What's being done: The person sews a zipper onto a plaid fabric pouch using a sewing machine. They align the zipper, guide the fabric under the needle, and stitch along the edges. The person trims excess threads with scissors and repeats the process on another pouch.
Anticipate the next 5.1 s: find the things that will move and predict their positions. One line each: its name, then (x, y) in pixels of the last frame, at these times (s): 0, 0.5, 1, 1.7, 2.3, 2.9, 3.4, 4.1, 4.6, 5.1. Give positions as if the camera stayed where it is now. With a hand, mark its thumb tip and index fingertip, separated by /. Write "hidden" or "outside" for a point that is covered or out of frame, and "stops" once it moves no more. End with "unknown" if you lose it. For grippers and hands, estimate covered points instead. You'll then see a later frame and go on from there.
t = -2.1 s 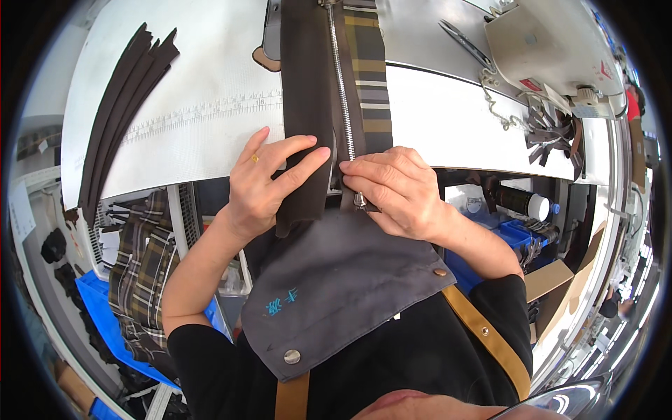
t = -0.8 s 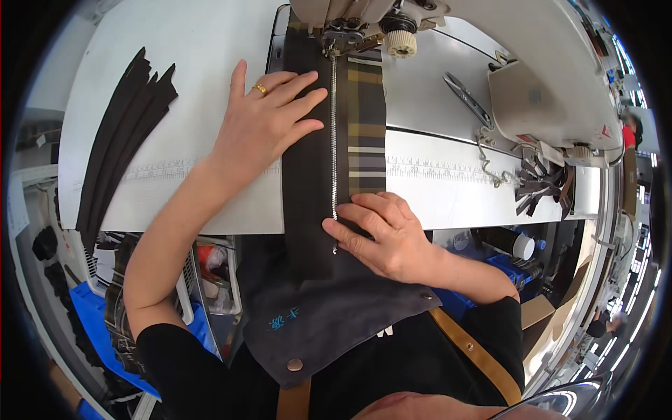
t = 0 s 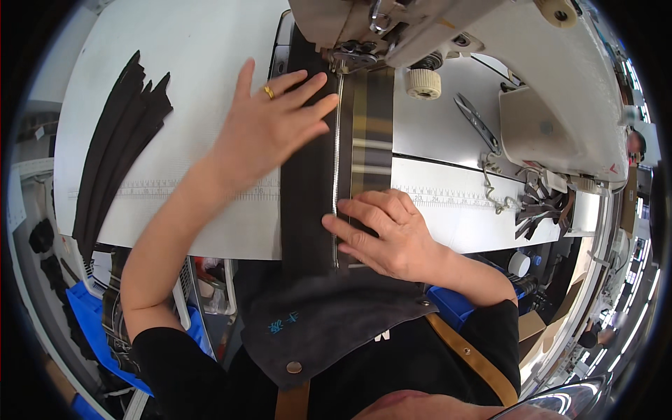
plaid fabric pouch with zipper: (341, 163) (341, 159) (336, 174) (329, 163) (329, 145) (329, 144) (328, 147) (321, 123) stops
left hand: (313, 133)/(328, 95) (325, 138)/(336, 92) (322, 129)/(332, 94) (312, 123)/(330, 102) (319, 98)/(328, 86) (316, 98)/(329, 86) (321, 98)/(329, 79) (316, 85)/(325, 78) (318, 88)/(324, 83) (320, 78)/(323, 73)
right hand: (347, 250)/(333, 220) (346, 230)/(333, 195) (348, 178)/(336, 145) (360, 142)/(338, 117) (380, 109)/(369, 87) (364, 94)/(365, 83) (343, 99)/(349, 87) (323, 178)/(321, 159) (324, 177)/(320, 158) (332, 172)/(326, 157)

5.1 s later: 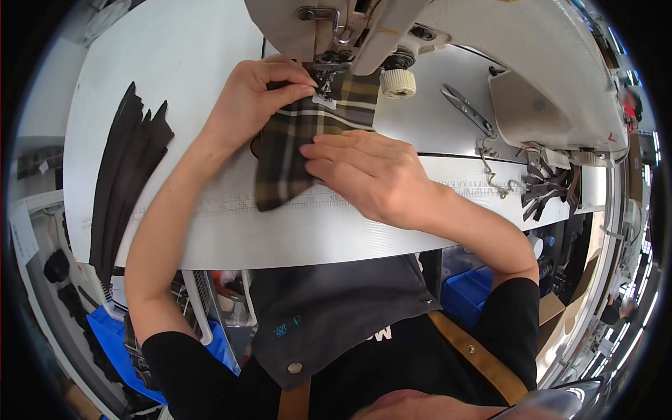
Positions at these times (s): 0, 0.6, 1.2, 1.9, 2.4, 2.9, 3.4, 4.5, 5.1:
plaid fabric pouch with zipper: (315, 128) (320, 133) (318, 133) (319, 134) (319, 142) (322, 146) (321, 149) (320, 133) (324, 130)
left hand: (306, 88)/(309, 83) (311, 88)/(311, 86) (309, 95)/(313, 91) (311, 97)/(314, 91) (306, 103)/(312, 96) (298, 110)/(312, 101) (299, 106)/(313, 98) (293, 89)/(310, 83) (292, 89)/(311, 84)
right hand: (329, 178)/(320, 164) (333, 189)/(322, 174) (334, 193)/(325, 173) (332, 188)/(325, 171) (350, 144)/(338, 125) (361, 119)/(329, 103) (357, 121)/(331, 102) (356, 104)/(329, 86) (376, 119)/(350, 96)

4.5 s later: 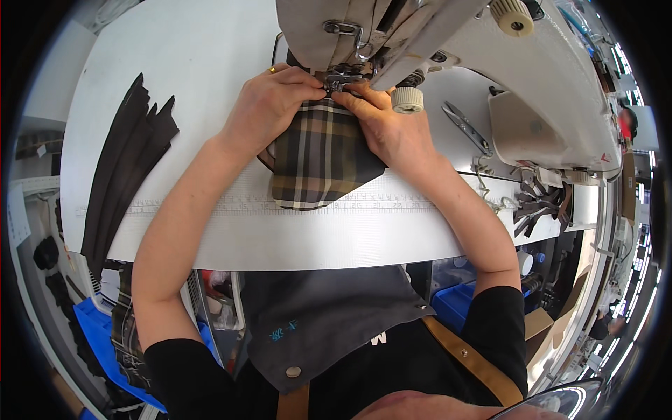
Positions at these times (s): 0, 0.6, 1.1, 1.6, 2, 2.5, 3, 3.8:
plaid fabric pouch with zipper: (323, 142) (328, 139) (321, 140) (327, 139) (325, 141) (330, 140) (327, 138) (286, 198)
left hand: (301, 96)/(317, 92) (300, 96)/(318, 93) (297, 94)/(313, 92) (294, 94)/(312, 92) (300, 92)/(316, 92) (293, 92)/(309, 92) (304, 33)/(302, 25) (297, 353)/(313, 324)
right hand: (360, 116)/(336, 97) (379, 131)/(357, 108) (618, 153)/(613, 144) (618, 165)/(614, 158) (621, 162)/(613, 151) (613, 218)/(606, 176) (362, 148)/(360, 119) (356, 135)/(374, 83)

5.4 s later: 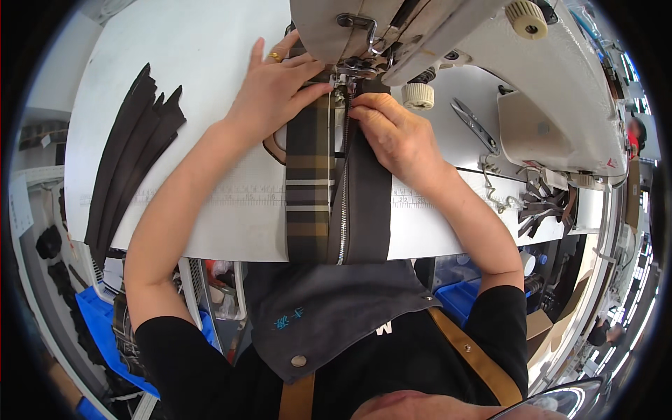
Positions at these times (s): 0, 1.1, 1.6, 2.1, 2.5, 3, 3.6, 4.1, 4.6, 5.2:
plaid fabric pouch with zipper: (336, 168) (337, 170) (339, 171) (339, 169) (338, 169) (334, 156) (338, 150) (335, 158) (334, 167) (338, 169)
dark brown fabric strip: hidden hidden hidden hidden hidden (117, 147) (127, 136) (110, 148) (231, 243) (258, 215)
left hand: (315, 92)/(321, 70) (322, 132)/(329, 109) (321, 160)/(328, 134) (321, 125)/(332, 102) (324, 118)/(333, 100) (148, 141)/(137, 134) (146, 93)/(141, 93) (101, 101)/(99, 100) (222, 231)/(223, 189) (250, 183)/(275, 151)
right hand: (366, 122)/(357, 111) (362, 133)/(356, 116) (345, 142)/(340, 115) (346, 142)/(341, 114) (349, 141)/(343, 115) (355, 136)/(346, 112) (357, 135)/(348, 112) (351, 137)/(342, 114) (345, 138)/(341, 117) (348, 140)/(348, 117)

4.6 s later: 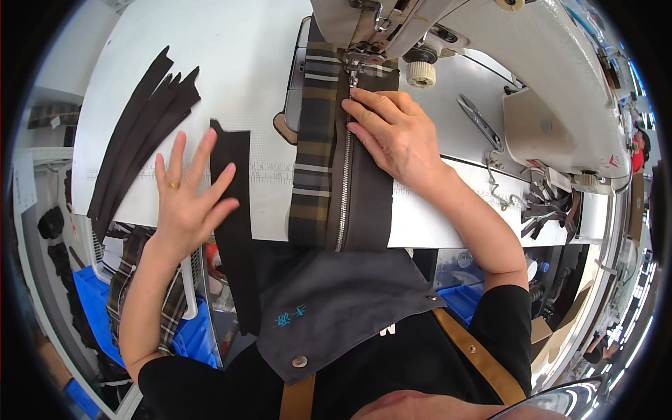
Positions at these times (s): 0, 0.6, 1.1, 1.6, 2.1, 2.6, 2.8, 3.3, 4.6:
plaid fabric pouch with zipper: (342, 152) (345, 155) (353, 159) (354, 159) (354, 158) (354, 159) (355, 158) (353, 160) (348, 157)
dark brown fabric strip: (235, 220) (265, 190) (309, 165) (311, 163) (310, 161) (312, 161) (317, 160) (318, 161) (311, 160)
left hand: (228, 209)/(232, 166) (259, 160)/(286, 130) (316, 113)/(338, 93) (320, 108)/(339, 94) (321, 109)/(340, 93) (320, 110)/(343, 92) (321, 120)/(348, 95) (323, 122)/(351, 94) (318, 119)/(343, 89)
right hand: (354, 126)/(351, 105) (356, 128)/(358, 105) (355, 132)/(359, 109) (354, 134)/(357, 109) (354, 137)/(357, 112) (354, 135)/(357, 113) (365, 129)/(370, 107) (354, 138)/(367, 80) (492, 133)/(484, 99)

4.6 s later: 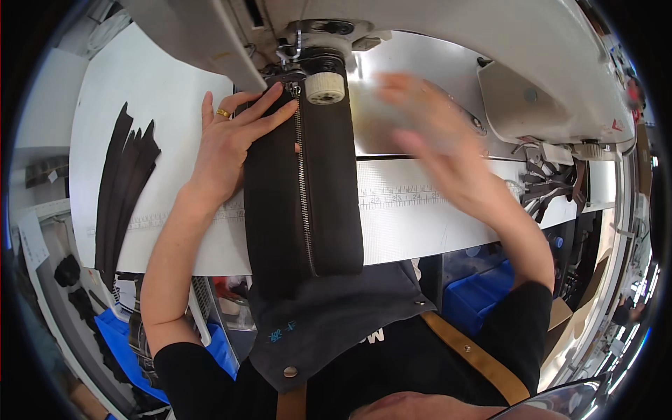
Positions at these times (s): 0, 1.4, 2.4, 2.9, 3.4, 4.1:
left hand: (275, 143)/(291, 106) (271, 135)/(298, 102) (282, 138)/(298, 102) (289, 140)/(298, 105) (268, 139)/(299, 115) (272, 144)/(295, 116)
right hand: (464, 119)/(449, 79) (313, 70)/(308, 70) (309, 82)/(308, 90) (306, 95)/(308, 83) (307, 91)/(306, 77) (311, 91)/(310, 80)

